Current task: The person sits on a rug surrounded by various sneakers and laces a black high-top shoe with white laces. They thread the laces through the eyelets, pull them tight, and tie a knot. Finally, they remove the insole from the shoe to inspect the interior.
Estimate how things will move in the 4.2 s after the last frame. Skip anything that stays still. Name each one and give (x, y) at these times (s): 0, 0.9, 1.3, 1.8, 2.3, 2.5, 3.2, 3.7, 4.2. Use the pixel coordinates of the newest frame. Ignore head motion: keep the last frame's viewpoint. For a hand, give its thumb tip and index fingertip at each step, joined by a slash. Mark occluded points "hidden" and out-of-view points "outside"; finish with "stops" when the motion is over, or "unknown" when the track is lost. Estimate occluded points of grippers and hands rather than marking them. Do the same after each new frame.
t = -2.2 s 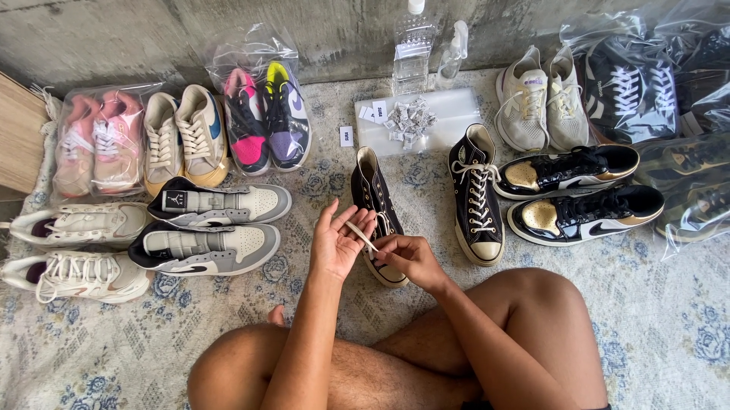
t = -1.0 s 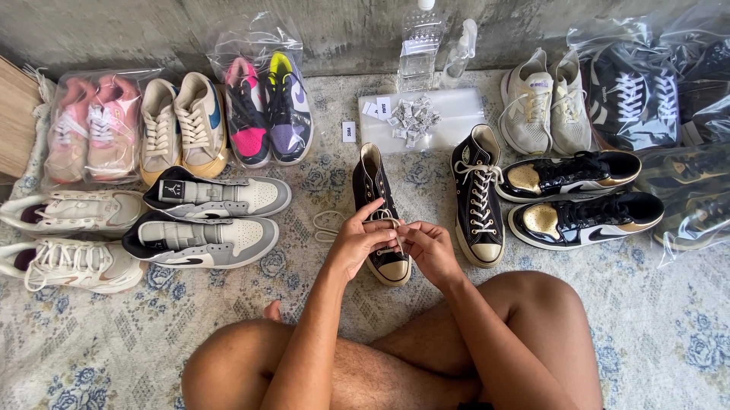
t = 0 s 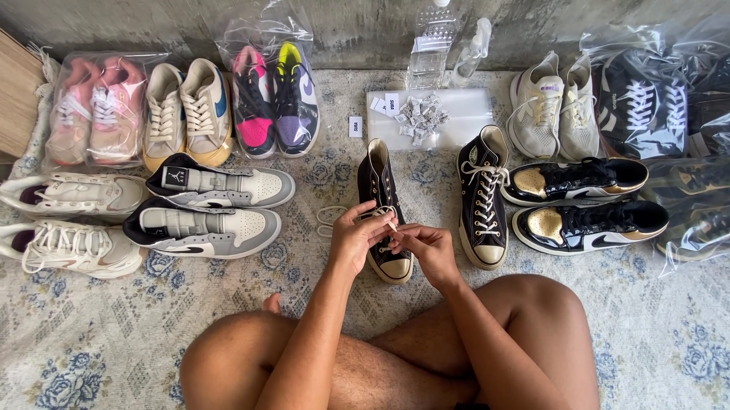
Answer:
left hand: (388, 216)/(372, 202) (389, 217)/(371, 203) (389, 218)/(372, 204) (389, 218)/(372, 203) (395, 227)/(384, 201) (392, 229)/(384, 200) (398, 226)/(379, 202) (392, 235)/(390, 209) (394, 258)/(398, 250)
right hand: (397, 235)/(396, 236) (394, 236)/(395, 229) (401, 224)/(393, 230) (396, 231)/(389, 234) (398, 227)/(392, 236) (400, 227)/(395, 235) (397, 227)/(393, 236) (405, 234)/(400, 240) (412, 255)/(408, 260)

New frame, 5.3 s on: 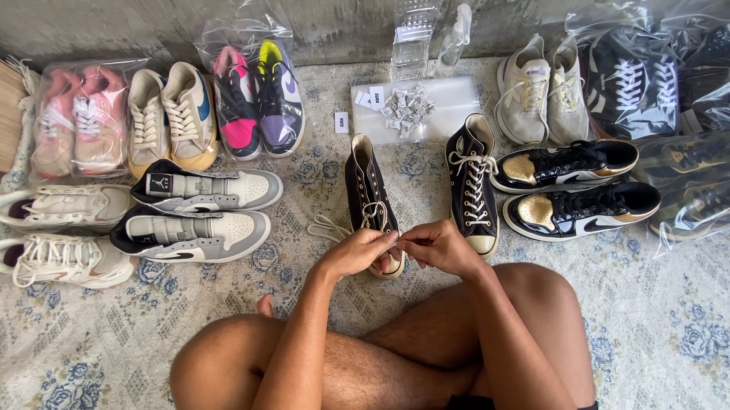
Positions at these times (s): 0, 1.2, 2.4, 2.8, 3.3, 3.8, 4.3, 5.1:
white shoelace: (373, 222) (388, 222) (376, 237) (350, 247) (342, 245) (359, 244) (372, 237) (391, 232)
left hand: (394, 233)/(398, 257) (381, 233)/(379, 253) (347, 261)/(336, 281) (299, 261)/(288, 283) (275, 257)/(275, 275) (324, 246)/(322, 271) (365, 238)/(354, 256) (367, 238)/(353, 254)
right hand: (406, 246)/(399, 244) (409, 215)/(399, 215) (411, 229)/(405, 230) (413, 231)/(407, 230) (416, 228)/(413, 227) (404, 220)/(405, 204) (376, 241)/(375, 238) (417, 229)/(417, 234)

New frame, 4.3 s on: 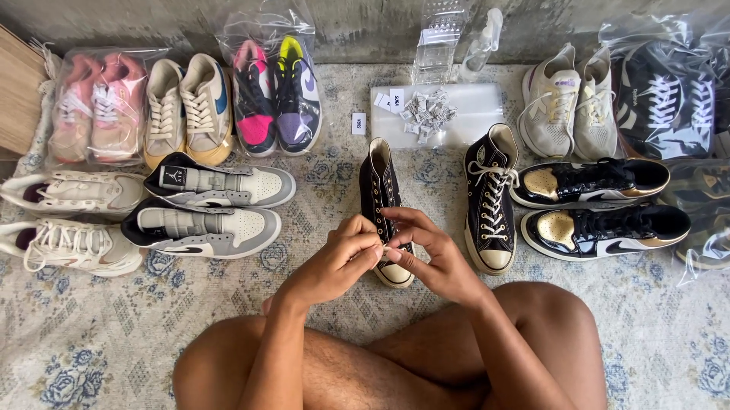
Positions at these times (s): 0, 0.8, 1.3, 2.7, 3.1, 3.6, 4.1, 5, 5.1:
white shoelace: (386, 251) (405, 246) (432, 235) (501, 231) (506, 232) (426, 212) (408, 208) (404, 199) (406, 199)
left hand: (378, 252)/(366, 269) (380, 250)/(364, 266) (377, 243)/(365, 255) (394, 243)/(395, 245) stops
right hand: (389, 256)/(388, 252) (432, 245)/(432, 250) (486, 224)/(484, 231) (604, 225)/(604, 215) (597, 219)/(590, 232) (448, 181)/(430, 186) (408, 173)/(395, 184) (404, 160)/(391, 167) (409, 156)/(397, 165)

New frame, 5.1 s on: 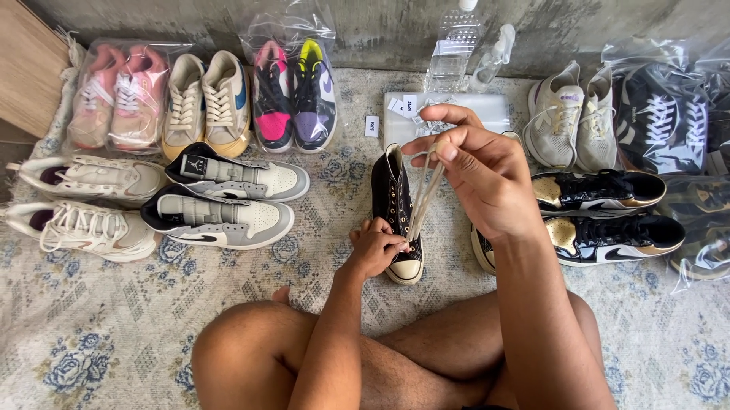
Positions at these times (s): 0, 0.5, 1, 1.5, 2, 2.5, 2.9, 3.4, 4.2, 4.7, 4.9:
white shoelace: (424, 198) (463, 175) (444, 183) (432, 205) (415, 206) (452, 218) (450, 268) (413, 251) (426, 251) stops
left hand: (404, 245)/(405, 247) (400, 237)/(402, 244) (402, 238)/(403, 240) (402, 221)/(386, 175) (416, 215)/(423, 232) (391, 240)/(384, 257) (394, 231)/(396, 230) (395, 246)/(387, 259) (383, 230)/(377, 235) (377, 223)/(367, 220) (391, 225)/(382, 224)
right hand: (447, 150)/(436, 158) (526, 120)/(520, 127) (494, 111)/(479, 116) (442, 138)/(434, 148) (420, 194)/(413, 207) (501, 202)/(495, 204) (463, 201)/(458, 211) (405, 265)/(418, 265) (411, 232)/(419, 202) (420, 226)/(432, 221) (420, 221)/(426, 217)

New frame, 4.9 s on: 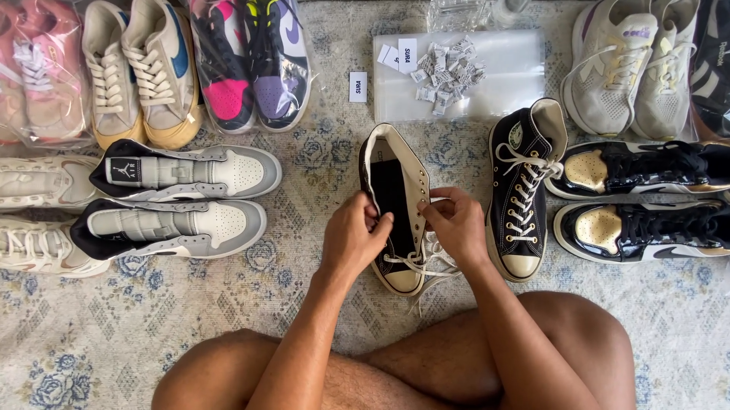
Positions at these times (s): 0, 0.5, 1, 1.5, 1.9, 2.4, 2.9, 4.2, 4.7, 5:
white shoelace: (428, 263) (428, 263) (428, 263) (421, 262) (438, 250) (441, 256) (447, 258) (449, 267) (427, 296) (427, 296)
left hand: (384, 215)/(373, 211) (406, 251)/(399, 229) (375, 234)/(374, 222) (384, 214)/(381, 222) (383, 221)/(380, 225) (385, 228)/(383, 225) (407, 285)/(376, 245) (420, 258)/(383, 231) (376, 228)/(357, 228) (387, 219)/(371, 225)
right hand: (421, 208)/(430, 199) (425, 202)/(422, 203) (423, 207)/(431, 208) (411, 272)/(432, 261) (410, 262)/(425, 272) (404, 260)/(419, 268) (409, 262)/(414, 263) (410, 273)/(421, 279) (425, 241)/(447, 253) (417, 224)/(435, 235)

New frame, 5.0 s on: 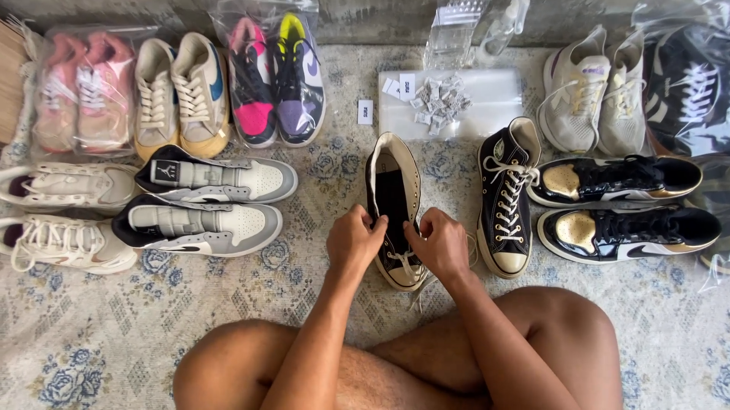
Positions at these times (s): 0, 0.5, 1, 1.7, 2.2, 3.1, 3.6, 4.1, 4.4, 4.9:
left hand: (383, 220)/(370, 228) (376, 224)/(370, 227) (374, 221)/(367, 216) (376, 217)/(371, 217) (400, 260)/(384, 271) (390, 256)/(385, 255) (390, 255)/(384, 238) (393, 245)/(388, 229) (394, 236)/(388, 220) (404, 262)/(398, 240)
right hand: (410, 227)/(426, 236) (396, 216)/(391, 209) (401, 190)/(404, 189) (416, 221)/(414, 218) (429, 305)/(420, 303) (419, 247)/(413, 253) (422, 252)/(421, 240) (420, 247)/(424, 229) (426, 240)/(428, 223) (421, 245)/(420, 240)

